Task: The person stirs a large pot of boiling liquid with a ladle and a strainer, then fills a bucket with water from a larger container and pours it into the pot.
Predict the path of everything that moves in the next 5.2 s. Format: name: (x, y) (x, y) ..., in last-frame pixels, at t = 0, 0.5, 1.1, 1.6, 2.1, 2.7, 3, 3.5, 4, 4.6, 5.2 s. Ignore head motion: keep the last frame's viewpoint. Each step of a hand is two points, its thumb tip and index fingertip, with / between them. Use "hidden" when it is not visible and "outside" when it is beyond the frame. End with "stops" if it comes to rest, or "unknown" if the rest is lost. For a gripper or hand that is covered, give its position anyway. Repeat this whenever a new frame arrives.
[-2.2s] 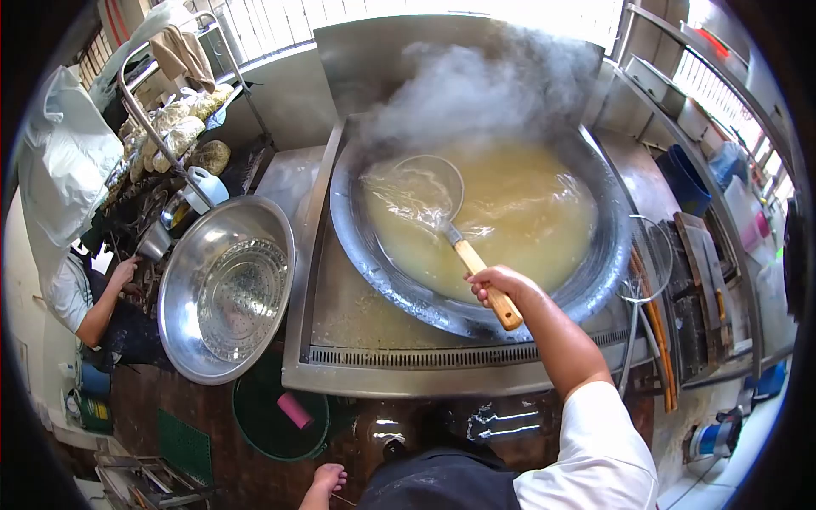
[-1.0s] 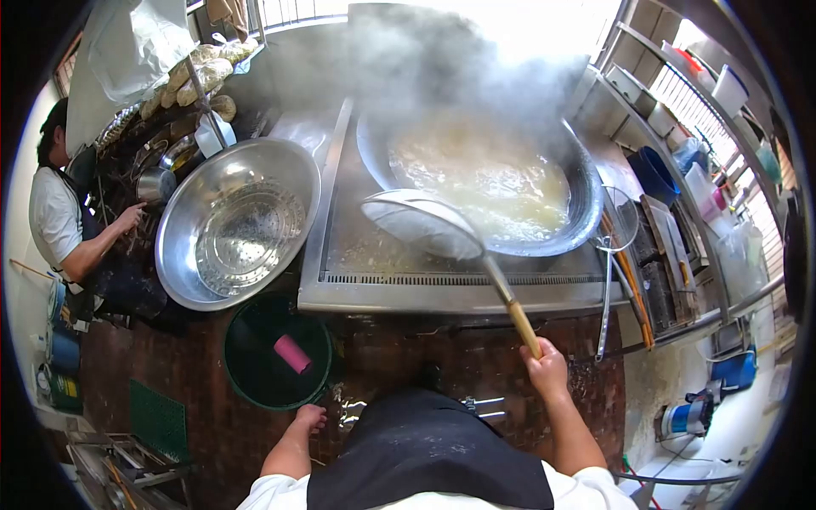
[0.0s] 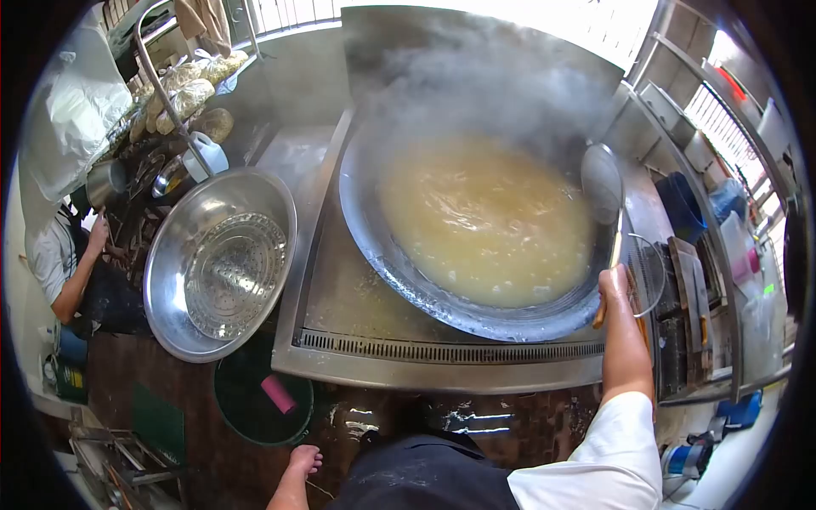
mesh strainer with wooden handle: (613, 224) (515, 218) (456, 301) (436, 356) (402, 363) (406, 352) (401, 354) (409, 350) (401, 349) (411, 360) (398, 369)
left hand: (317, 449)/(320, 450) (328, 465)/(332, 466) (314, 457)/(316, 459) (475, 452)/(481, 453) (469, 449)/(464, 445) (470, 449)/(466, 441) (427, 493)/(440, 474) (333, 454)/(327, 462) (326, 454)/(321, 458) (328, 456)/(320, 464) (329, 461)/(324, 461)
right hand: (607, 273)/(605, 276) (525, 267)/(526, 269) (486, 372)/(477, 367) (441, 470)/(447, 458) (445, 473)/(460, 452) (450, 474)/(452, 457) (449, 485)/(451, 473) (453, 475)/(460, 465) (450, 476)/(456, 464) (453, 478)/(461, 467) (446, 480)/(452, 469)

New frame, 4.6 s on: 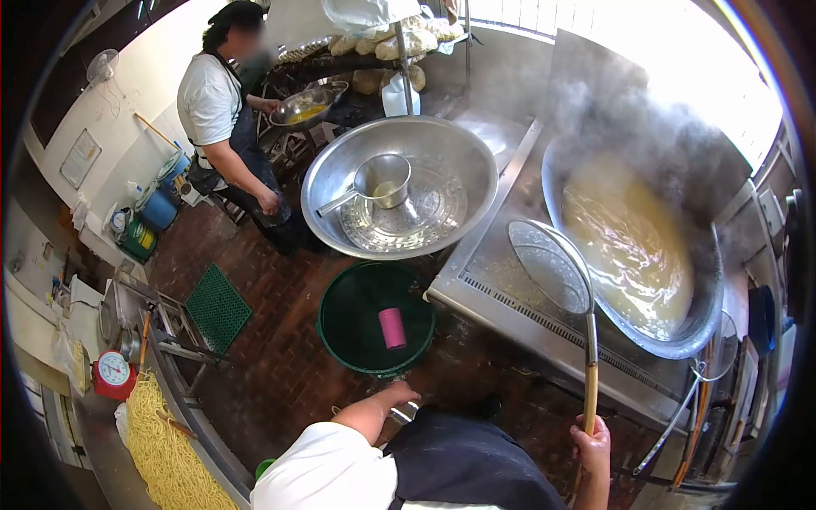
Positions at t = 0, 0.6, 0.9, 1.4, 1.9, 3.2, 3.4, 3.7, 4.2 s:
mesh strainer with wooden handle: (587, 310) (573, 314) (571, 314) (571, 316) (564, 321) (582, 299) (654, 273) (717, 289) (669, 249)
left hand: (422, 397)/(406, 403) (418, 403)/(409, 402) (419, 401)/(410, 402) (421, 402)/(410, 403) (420, 402)/(409, 403) (417, 405)/(408, 407) (408, 409)/(399, 414) (434, 389)/(425, 394) (432, 416)/(426, 422)
right hand: (573, 430)/(581, 422) (564, 432)/(571, 423) (563, 430)/(571, 422) (563, 432)/(570, 424) (561, 433)/(568, 424) (575, 414)/(581, 408) (630, 386)/(633, 380) (694, 341)/(695, 346) (663, 290)/(662, 293)

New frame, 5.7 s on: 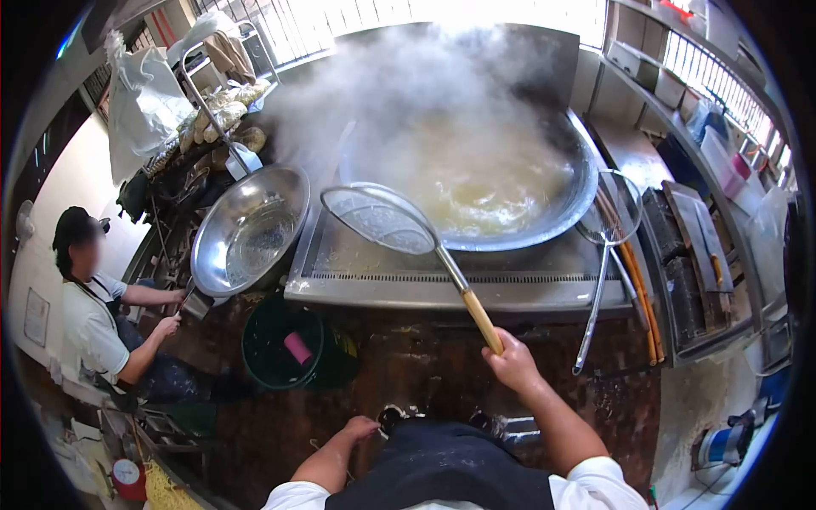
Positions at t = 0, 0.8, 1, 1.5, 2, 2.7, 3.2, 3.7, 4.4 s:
mesh strainer with wooden handle: (432, 247) (434, 273) (429, 272) (428, 277) (438, 283) (437, 275) (433, 277) (403, 239) (547, 136)
left hand: (379, 428)/(376, 435) (465, 367)/(473, 372) (485, 336)/(489, 343) (474, 336)/(469, 347) (482, 335)/(482, 347) outside outside (193, 498)/(261, 508) (335, 383)/(328, 393)
right hand: (487, 347)/(491, 328) (479, 368)/(484, 348) (470, 373)/(477, 347) (513, 388)/(508, 380) (484, 406)/(483, 380) (487, 391)/(488, 376) (488, 379)/(491, 366) (445, 369)/(451, 357) (557, 187)/(558, 187)

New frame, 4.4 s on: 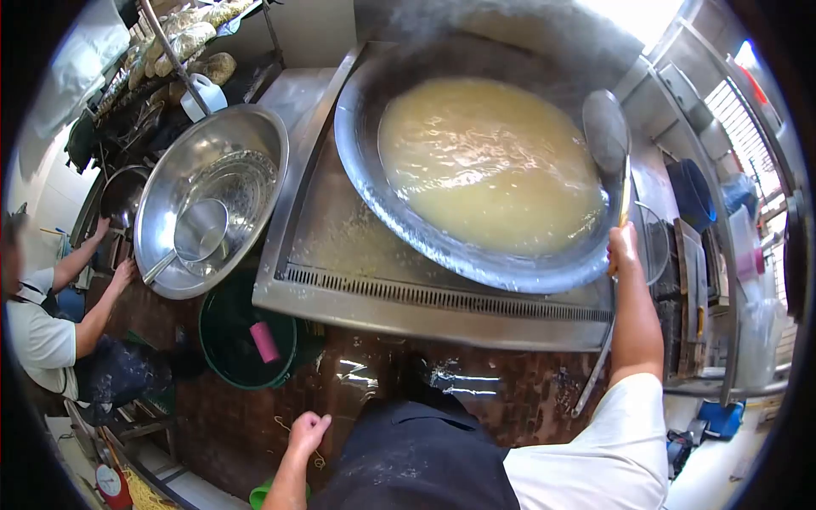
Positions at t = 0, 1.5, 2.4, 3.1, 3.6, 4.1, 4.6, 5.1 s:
mesh strainer with wooden handle: (621, 170) (455, 297) (543, 202) (555, 204) (493, 276) (458, 302) (401, 293) (589, 168)
left hand: (328, 419)/(320, 427) (310, 437)/(310, 440) (313, 425)/(313, 429) (331, 428)/(331, 432) (321, 434)/(321, 438) (315, 438)/(314, 442) (310, 441)/(310, 444) (317, 419)/(316, 422)
right hand: (614, 232)/(613, 231) (470, 434)/(473, 415) (542, 350)/(547, 342) (575, 275)/(575, 276) (537, 345)/(520, 338) (477, 436)/(478, 419) (466, 431)/(475, 410) (578, 299)/(582, 288)

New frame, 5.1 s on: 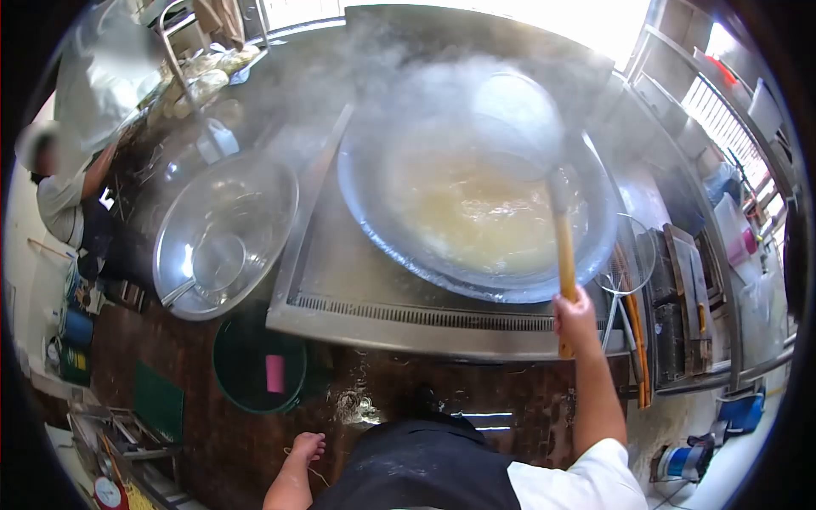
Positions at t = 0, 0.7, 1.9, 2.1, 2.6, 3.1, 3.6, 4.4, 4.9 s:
mesh strainer with wooden handle: (551, 181) (511, 167) (398, 286) (408, 293) (416, 298) (441, 306) (463, 292) (608, 297) (602, 288)
left hand: (323, 436)/(323, 439) (338, 454)/(340, 459) (298, 435)/(295, 440) (303, 427)/(300, 432) (301, 441)/(299, 447) (317, 428)/(316, 433) (343, 443)/(342, 448) (329, 476)/(327, 482) (220, 391)/(224, 391)
right hand: (556, 297)/(559, 288) (514, 215)/(519, 217) (411, 433)/(422, 415) (436, 440)/(447, 422) (447, 448)/(460, 432) (463, 455)/(465, 438) (499, 437)/(500, 421) (556, 341)/(559, 343) (552, 350)/(583, 340)

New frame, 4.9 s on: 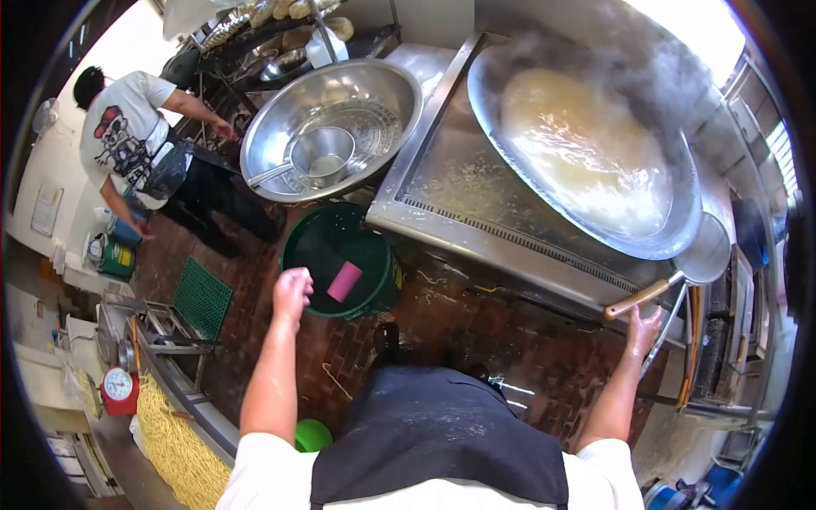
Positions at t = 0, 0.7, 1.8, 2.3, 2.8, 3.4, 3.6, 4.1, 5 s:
light green plastic bucket: (312, 437) (312, 437) (312, 437) (297, 443) (300, 404) (281, 387) (278, 386) (271, 348) (298, 262)
left hand: (305, 271)/(308, 273) (309, 307)/(309, 305) (288, 448)/(307, 438) (307, 450)/(310, 445) (298, 431)/(299, 434) (295, 418)/(299, 414) (295, 410)/(298, 407) (261, 388)/(266, 384) (267, 277)/(275, 277)
right hand: (636, 306)/(662, 307) (422, 321)/(431, 312) (330, 320)/(330, 320) (352, 224)/(362, 222) (370, 220)/(371, 219) (358, 278)/(360, 282) (281, 305)/(280, 317) (315, 299)/(324, 287) (286, 245)/(305, 220)

